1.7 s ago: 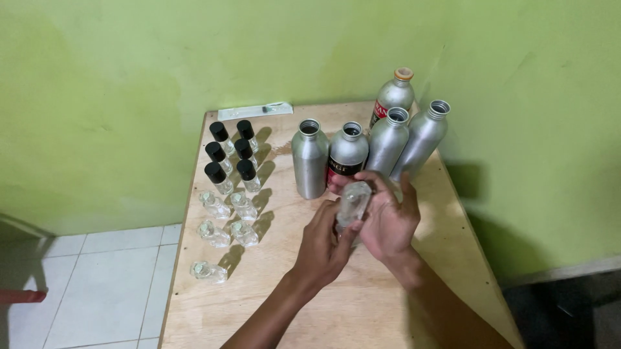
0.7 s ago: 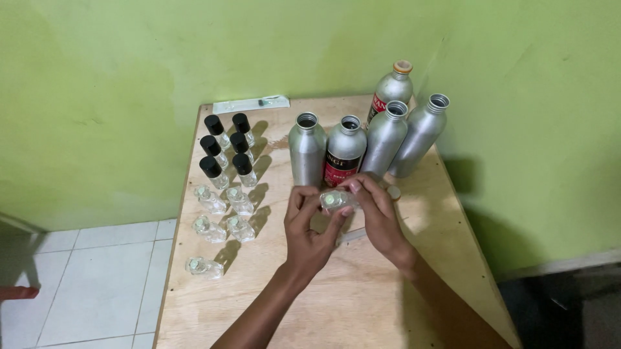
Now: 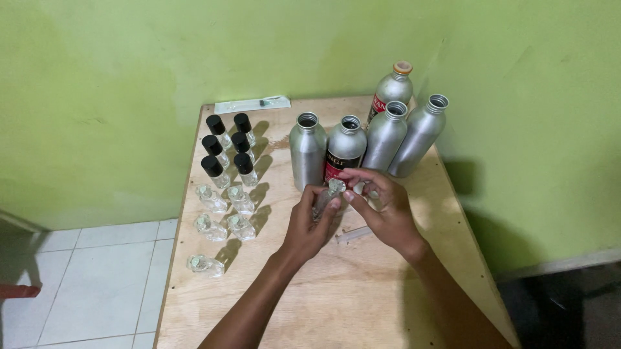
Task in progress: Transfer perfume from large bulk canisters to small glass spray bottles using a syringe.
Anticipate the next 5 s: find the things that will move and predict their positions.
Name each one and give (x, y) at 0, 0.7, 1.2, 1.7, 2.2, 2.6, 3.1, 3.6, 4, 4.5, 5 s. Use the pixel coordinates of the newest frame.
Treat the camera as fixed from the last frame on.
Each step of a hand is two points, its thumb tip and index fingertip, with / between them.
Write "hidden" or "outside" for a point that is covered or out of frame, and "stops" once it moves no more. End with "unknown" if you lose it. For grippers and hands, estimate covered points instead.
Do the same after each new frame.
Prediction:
clear glass spray bottle: (325, 202) (328, 208) (327, 205) (314, 214) (320, 219) (323, 214) (331, 202) (312, 210) (310, 214) (302, 207) (296, 206)
clear faceted bottle cap: (336, 186) (347, 190) (381, 166) (376, 181) (371, 191) (367, 199) (381, 193) (381, 188) (393, 178) (409, 166) (410, 165)
left hand: (339, 202)/(332, 196) (345, 208)/(341, 202) (342, 205)/(337, 202) (302, 180)/(326, 209) (311, 182)/(329, 210) (312, 187)/(330, 198) (329, 196)/(340, 186) (296, 183)/(321, 214) (300, 186)/(317, 222) (298, 186)/(312, 213) (285, 183)/(305, 210)
right hand: (343, 194)/(343, 170) (343, 197)/(346, 179) (379, 166)/(385, 156) (384, 181)/(374, 171) (323, 213)/(322, 189) (337, 205)/(329, 202) (352, 183)/(354, 178) (357, 182)/(359, 180) (381, 177)/(367, 174) (455, 174)/(404, 149) (447, 170)/(409, 148)

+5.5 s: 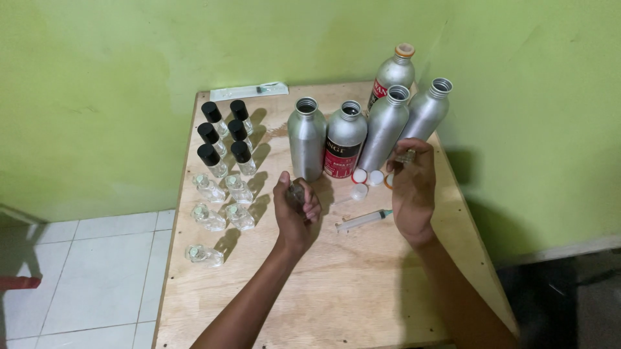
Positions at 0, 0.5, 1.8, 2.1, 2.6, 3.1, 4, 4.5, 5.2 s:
clear glass spray bottle: (296, 195) (327, 187) (329, 190) (345, 195) (275, 239) (246, 245) (244, 249) stops
clear faceted bottle cap: (406, 155) (377, 160) (343, 174) (359, 177) (279, 235) (243, 240) (238, 245) stops
clear glass spray bottle: (207, 256) (207, 256) (207, 256) (207, 256) (207, 256) hidden hidden (206, 258) (360, 267)
left hand: (283, 173)/(307, 200) (335, 186)/(330, 176) (346, 193)/(340, 176) (355, 202)/(346, 182) (279, 249)/(270, 229) (242, 252)/(237, 243) (244, 262)/(239, 234) (206, 276)/(199, 242) (350, 257)/(355, 210)
right hand: (400, 156)/(402, 139) (369, 163)/(380, 151) (343, 183)/(346, 166) (370, 161)/(356, 161) (394, 154)/(377, 161) (382, 156)/(372, 165) (375, 162)/(366, 165) (382, 157)/(372, 162) (385, 156)/(376, 161)

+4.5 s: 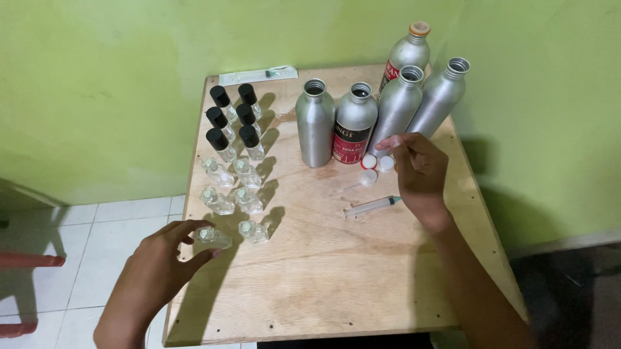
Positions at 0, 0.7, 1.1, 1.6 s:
clear glass spray bottle: (213, 238) (365, 249) (347, 178) (352, 179)
left hand: (216, 259)/(209, 226) (357, 243)/(363, 196) (357, 179)/(350, 169) (358, 190)/(344, 179)
right hand: (393, 143)/(383, 148) (396, 142)/(387, 146) (358, 166)/(356, 149) (355, 173)/(351, 154)

